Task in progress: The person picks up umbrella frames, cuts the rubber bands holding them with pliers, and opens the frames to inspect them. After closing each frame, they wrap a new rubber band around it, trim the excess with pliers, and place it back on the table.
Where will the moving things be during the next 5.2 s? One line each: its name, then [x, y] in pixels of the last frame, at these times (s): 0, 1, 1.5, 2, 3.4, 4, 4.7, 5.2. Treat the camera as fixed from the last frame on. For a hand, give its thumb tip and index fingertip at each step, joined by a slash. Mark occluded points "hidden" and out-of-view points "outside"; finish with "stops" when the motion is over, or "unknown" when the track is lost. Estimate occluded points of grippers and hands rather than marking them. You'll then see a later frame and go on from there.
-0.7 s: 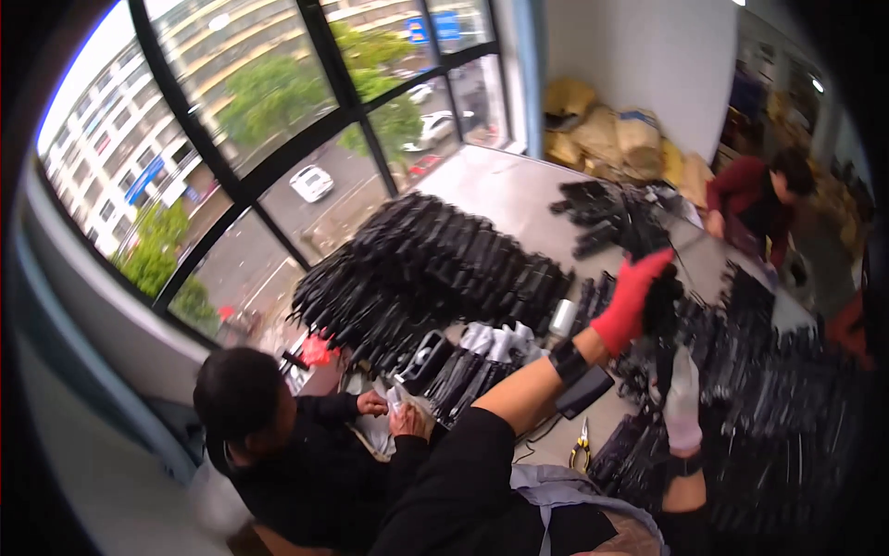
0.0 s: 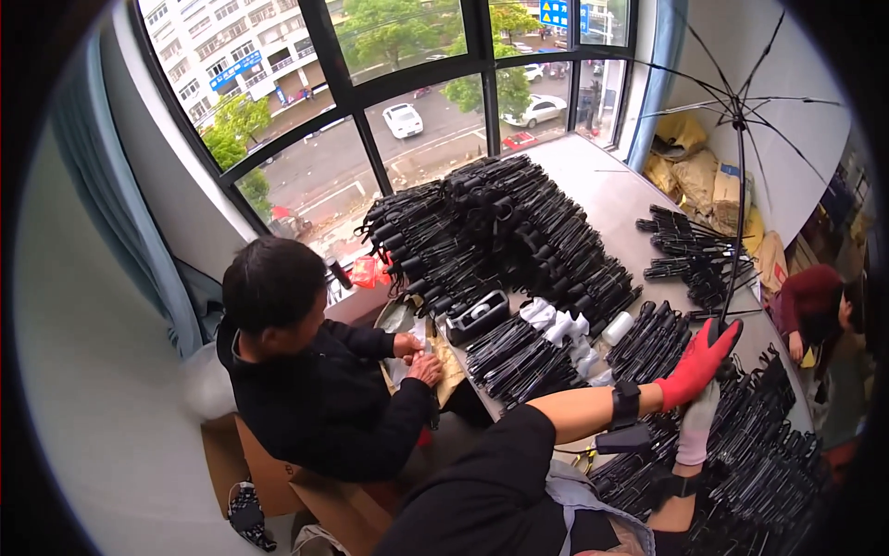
black folding umbrella frame: [740, 188] [718, 294] [722, 334] [678, 352] [572, 400] [583, 403] [567, 399] [570, 398]
yellow-handled pliers: [583, 456] [583, 456] [583, 456] [583, 456] [601, 460] [591, 469] [573, 478] [569, 476]
left hand: [735, 328]/[726, 338] [695, 169]/[726, 201] [739, 300]/[746, 315] [688, 374]/[691, 366] [587, 403]/[591, 399] [601, 410]/[595, 402] [588, 399]/[581, 392] [587, 402]/[582, 395]
right hand: [700, 380]/[701, 368] [670, 489]/[654, 481] [708, 429]/[711, 413] [727, 404]/[725, 383] [595, 472]/[599, 466] [598, 476]/[605, 468] [570, 490]/[585, 478] [571, 490]/[581, 480]

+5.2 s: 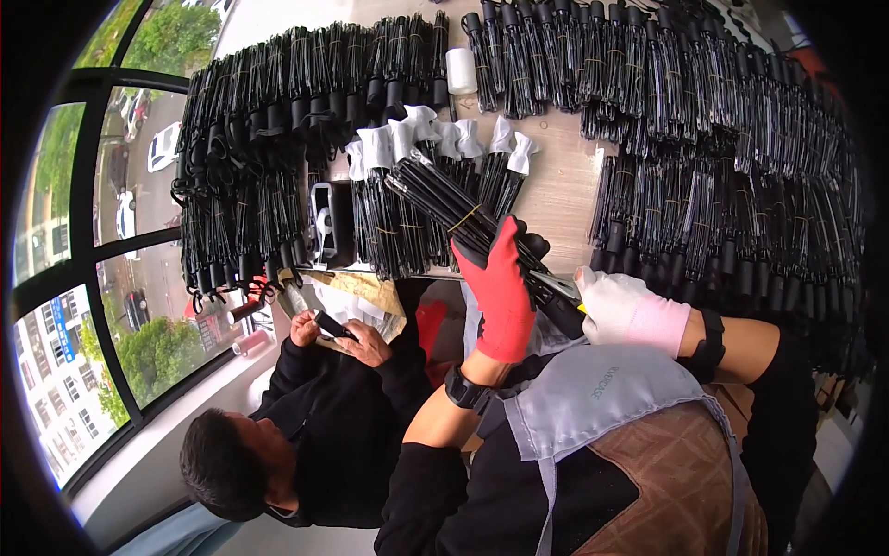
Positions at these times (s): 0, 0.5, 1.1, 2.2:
black folding umbrella frame: [483, 236] [463, 208] [545, 244] [517, 213]
yellow-handled pliers: [576, 299] [611, 240] [650, 150] [588, 125]
left hand: [507, 222]/[492, 215] [467, 187]/[472, 180] [572, 264]/[561, 246] [545, 222]/[539, 215]
right hand: [593, 315]/[593, 288] [598, 246]/[591, 243] [679, 155]/[660, 129] [601, 119]/[602, 114]

